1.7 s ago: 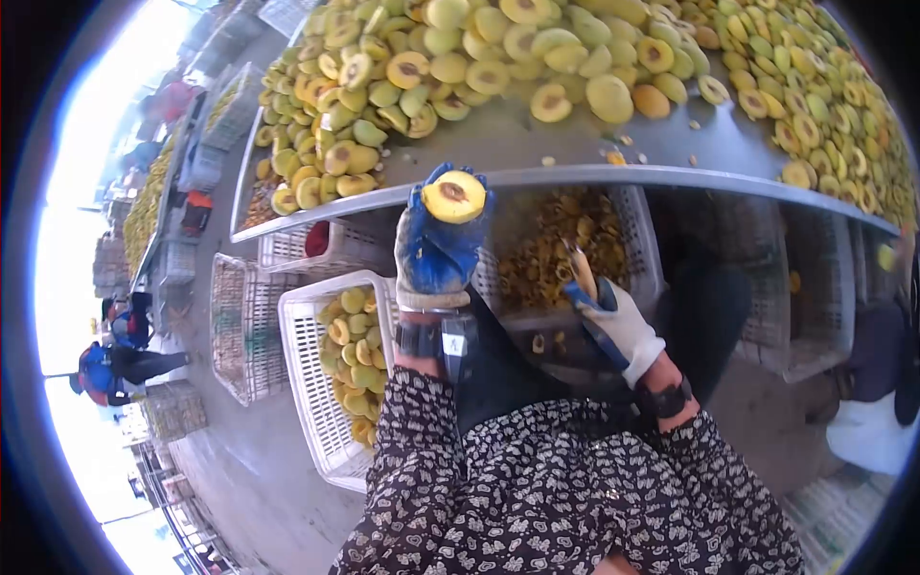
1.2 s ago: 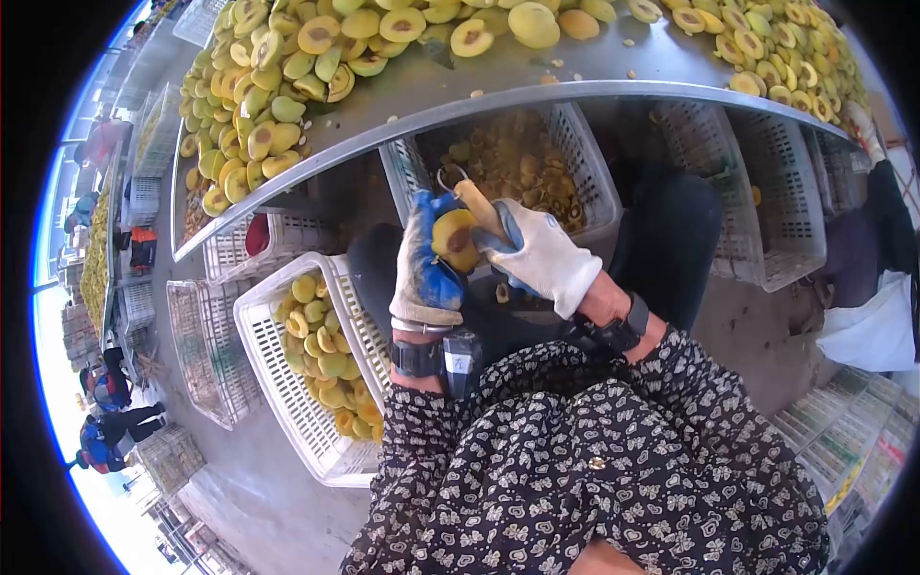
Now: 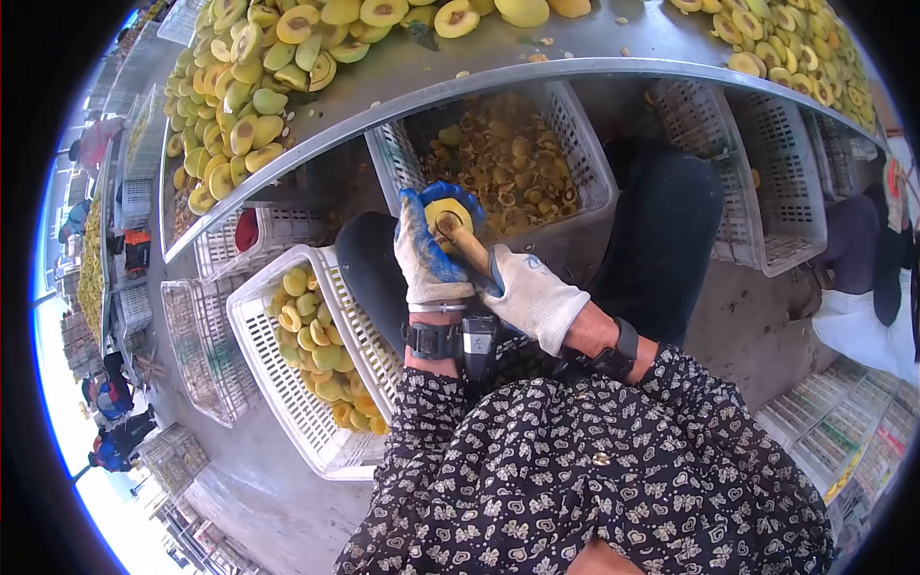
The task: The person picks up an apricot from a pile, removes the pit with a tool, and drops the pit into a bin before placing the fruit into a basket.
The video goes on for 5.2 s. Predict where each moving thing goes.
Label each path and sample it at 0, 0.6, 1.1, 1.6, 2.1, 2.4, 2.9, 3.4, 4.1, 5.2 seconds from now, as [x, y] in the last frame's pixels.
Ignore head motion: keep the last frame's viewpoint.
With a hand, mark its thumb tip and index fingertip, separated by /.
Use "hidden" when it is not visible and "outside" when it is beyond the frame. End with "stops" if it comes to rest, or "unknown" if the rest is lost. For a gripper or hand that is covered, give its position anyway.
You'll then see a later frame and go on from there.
wooden-handled pitting tool: [469, 246] [478, 262] [460, 272] [469, 223] [516, 218] [530, 204] [528, 197] [521, 135] [482, 225] [465, 261]
apricot half: [447, 223] [464, 234] [460, 235] [396, 199] hidden hidden hidden hidden hidden hidden
apricot half: hidden hidden hidden hidden hidden hidden hidden [495, 154] [450, 200] [468, 222]
left hand: [404, 197]/[441, 191] [438, 196]/[453, 207] [441, 187]/[463, 213] [346, 181]/[379, 172] [264, 328]/[256, 324] [388, 57]/[369, 45] [465, 42]/[449, 36] [471, 152]/[462, 133] [404, 181]/[438, 155] [451, 181]/[465, 185]
right hand: [480, 290]/[498, 273] [479, 300]/[493, 299] [492, 284]/[485, 300] [503, 241]/[486, 275] [530, 239]/[529, 225] [537, 229]/[534, 214] [531, 219]/[542, 226] [500, 175]/[493, 174] [498, 272]/[513, 246] [491, 288]/[495, 295]

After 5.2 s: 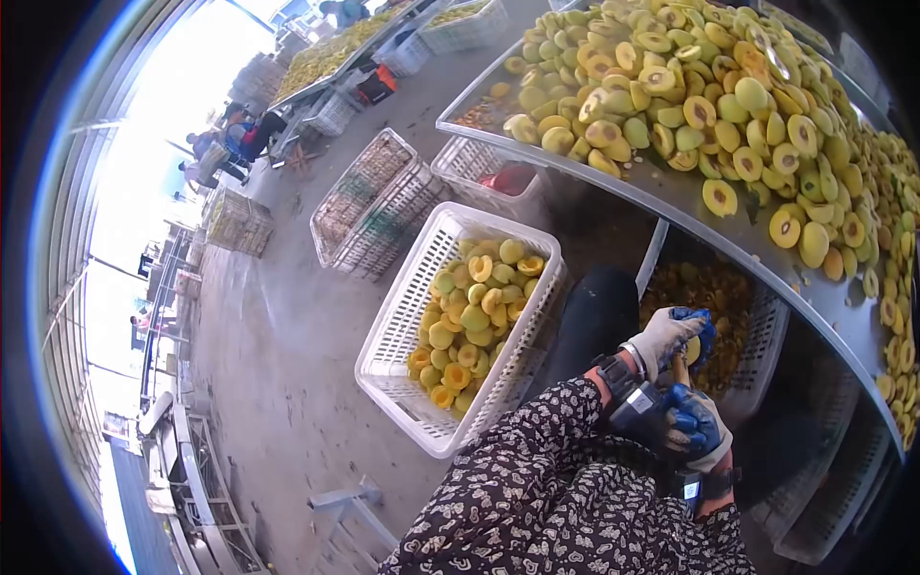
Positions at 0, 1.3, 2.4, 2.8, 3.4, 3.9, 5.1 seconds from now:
wooden-handled pitting tool: [680, 371] [715, 369] [685, 350] [682, 367] [704, 367] [747, 349] [692, 369]
apricot half: [720, 197] [739, 203] [695, 330] [693, 352] [705, 349] [710, 325] [712, 349]
left hand: [708, 318]/[709, 327] [729, 202]/[717, 174] [679, 278]/[701, 299] [703, 309]/[702, 330] [720, 325]/[713, 332] [707, 292]/[711, 293] [712, 312]/[715, 310]
right hand: [677, 399]/[676, 406] [707, 388]/[709, 394] [675, 387]/[690, 380] [677, 401]/[683, 398] [703, 386]/[690, 395] [731, 360]/[720, 367] [673, 399]/[685, 400]

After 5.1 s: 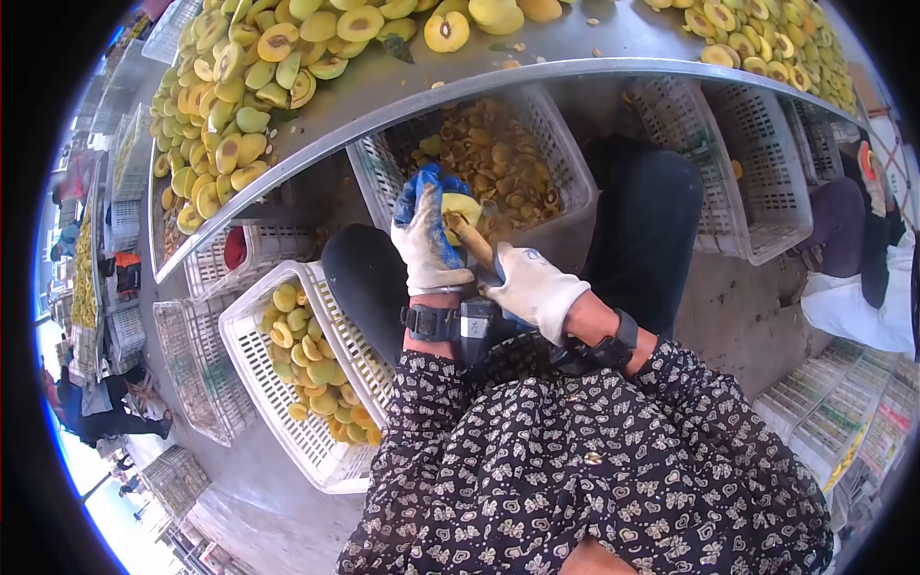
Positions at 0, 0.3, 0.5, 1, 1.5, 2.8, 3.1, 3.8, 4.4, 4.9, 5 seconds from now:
wooden-handled pitting tool: [473, 240] [470, 256] [467, 229] [473, 238] [524, 211] [532, 186] [502, 179] [452, 211] [472, 236] [472, 253] [470, 246]
apricot half: [459, 214] [467, 218] [432, 201] [458, 203] [446, 202] hidden hidden hidden hidden hidden hidden
apricot half: [446, 32] [446, 32] [446, 32] [446, 32] [446, 32] [393, 49] [417, 183] [438, 242] [443, 214] [454, 227] [451, 223]
left hand: [429, 181]/[436, 172] [436, 183]/[431, 178] [400, 173]/[415, 163] [430, 164]/[442, 165] [434, 167]/[427, 164] [378, 34]/[405, 31] [370, 165]/[410, 140] [396, 210]/[435, 191] [397, 200]/[437, 175] [423, 194]/[450, 196] [416, 192]/[446, 190]
right hand: [483, 285]/[499, 269] [471, 281]/[471, 291] [489, 260]/[476, 271] [475, 274]/[484, 274] [512, 239]/[517, 245] [524, 219]/[528, 219] [508, 221]/[515, 210] [471, 237]/[481, 218] [484, 281]/[500, 257] [483, 294]/[499, 281] [482, 288]/[500, 273]

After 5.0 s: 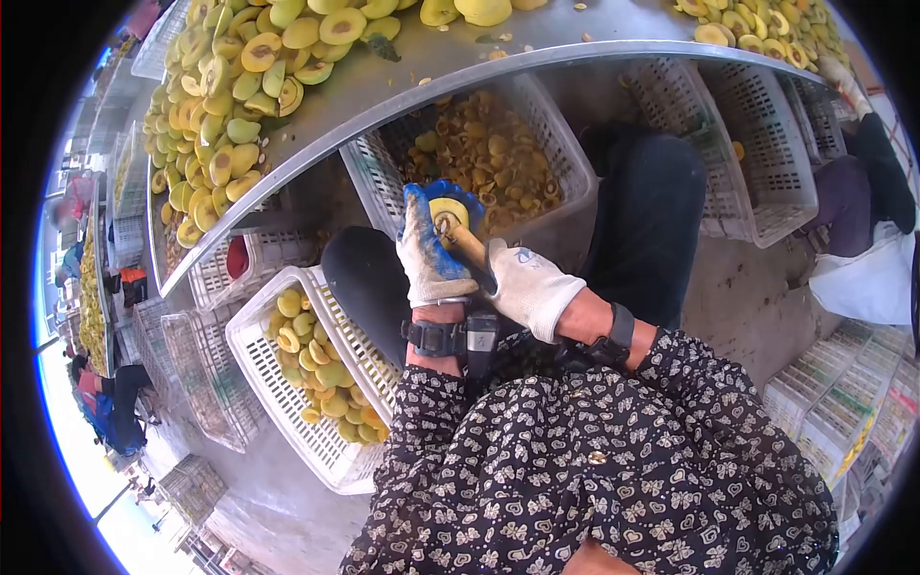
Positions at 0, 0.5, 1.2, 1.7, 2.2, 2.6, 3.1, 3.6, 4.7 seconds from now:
wooden-handled pitting tool: [467, 243] [465, 239] [467, 253] [460, 250] [463, 250] [470, 265] [462, 250] [512, 215] [505, 185]
apricot half: [447, 220] [442, 212] [450, 234] [434, 236] [445, 236] [459, 243] [426, 224] hidden hidden
left hand: [409, 192]/[440, 187] [399, 192]/[432, 179] [416, 206]/[441, 207] [401, 213]/[427, 205] [410, 211]/[433, 206] [443, 203]/[465, 215] [396, 195]/[424, 196] [287, 354]/[272, 349] [314, 129]/[360, 91]
right hand: [482, 285]/[499, 268] [484, 277]/[491, 264] [494, 293]/[492, 279] [479, 287]/[476, 265] [485, 286]/[487, 277] [479, 293]/[478, 304] [488, 272]/[474, 293] [527, 236]/[515, 213] [507, 221]/[514, 215]

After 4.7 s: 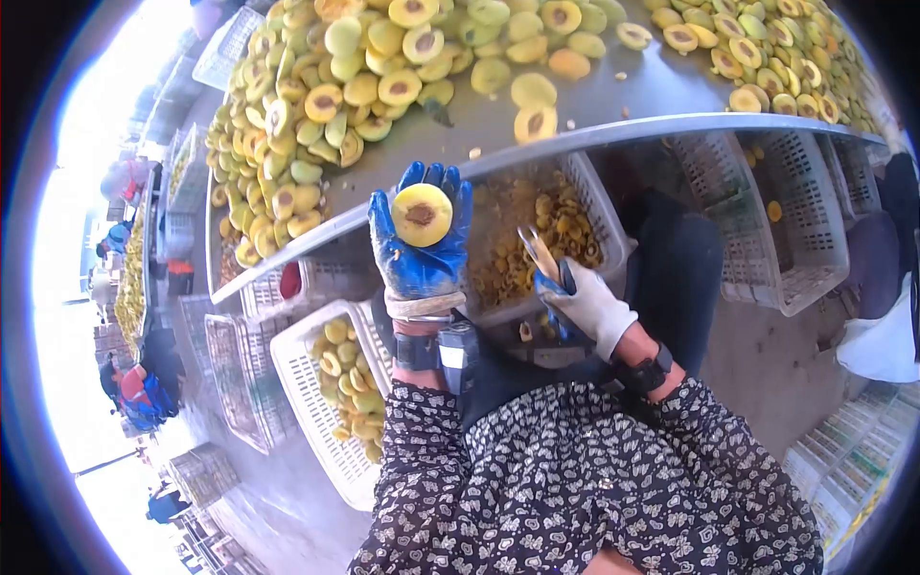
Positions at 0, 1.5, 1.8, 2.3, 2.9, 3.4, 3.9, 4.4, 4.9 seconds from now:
wooden-handled pitting tool: [542, 256] [501, 311] [502, 315] [501, 320] [495, 304] [520, 266] [560, 273] [589, 231] [496, 262]
apricot half: [421, 214] [483, 289] [488, 288] [483, 297] [488, 275] [322, 335] hidden hidden hidden
apricot half: [535, 125] [535, 125] [535, 125] [535, 125] [535, 125] [535, 125] [535, 125] [509, 107] [492, 249]
left hand: [375, 197]/[416, 166] [447, 263]/[475, 257] [457, 263]/[481, 259] [456, 264]/[483, 263] [460, 242]/[491, 243] [303, 324]/[312, 308] [509, 131]/[486, 105] [507, 101]/[499, 92] [449, 234]/[490, 220]
right hand: [541, 289]/[549, 284] [506, 351]/[520, 332] [497, 350]/[505, 349] [501, 351]/[510, 356] [514, 318]/[497, 340] [526, 303]/[522, 307] [564, 300]/[572, 293] [579, 262]/[579, 266] [504, 285]/[503, 247]

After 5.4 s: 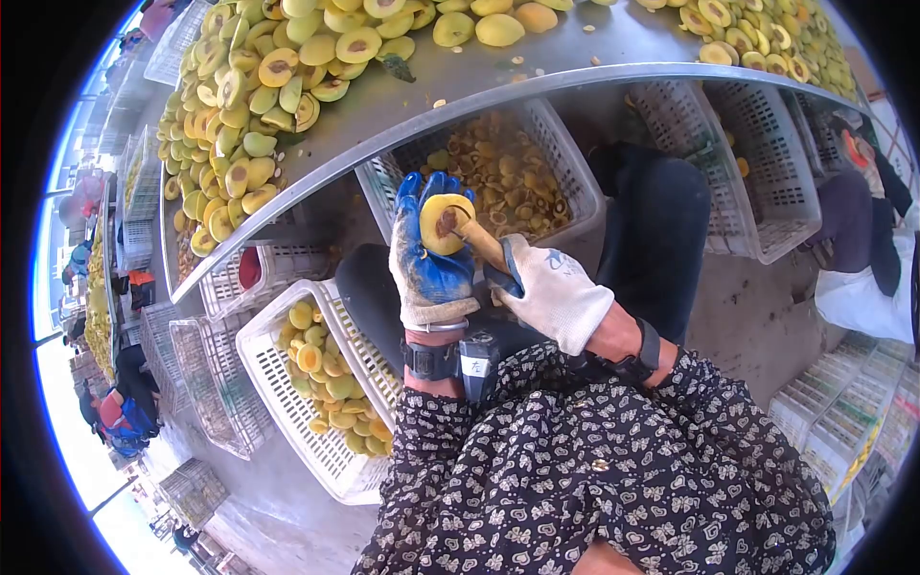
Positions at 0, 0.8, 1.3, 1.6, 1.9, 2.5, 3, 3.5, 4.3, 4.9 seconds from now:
wooden-handled pitting tool: [482, 241] [489, 276] [496, 236] [522, 232] [530, 223] [539, 207] [483, 202] [460, 182] [483, 265] [483, 279]
apricot half: [446, 223] [473, 245] [372, 257] hidden hidden hidden hidden hidden hidden hidden
apricot half: [499, 30] [499, 30] [499, 30] [499, 30] [499, 30] [456, 35] [407, 191] [440, 236] [460, 244] [463, 248]
left hand: [410, 208]/[418, 177] [449, 195]/[473, 201] [373, 246]/[350, 219] [282, 276]/[271, 268] [473, 46]/[458, 18] [474, 40]/[460, 31] [383, 191]/[407, 163] [414, 230]/[433, 201] [422, 213]/[452, 207] [439, 213]/[463, 218]
right hand: [499, 288]/[514, 258] [493, 305]/[499, 317] [505, 267]/[504, 278] [533, 254]/[540, 255] [539, 247]/[545, 251] [544, 237]/[548, 245] [496, 247]/[503, 222] [469, 228]/[476, 211] [491, 310]/[508, 292] [482, 318]/[490, 317]

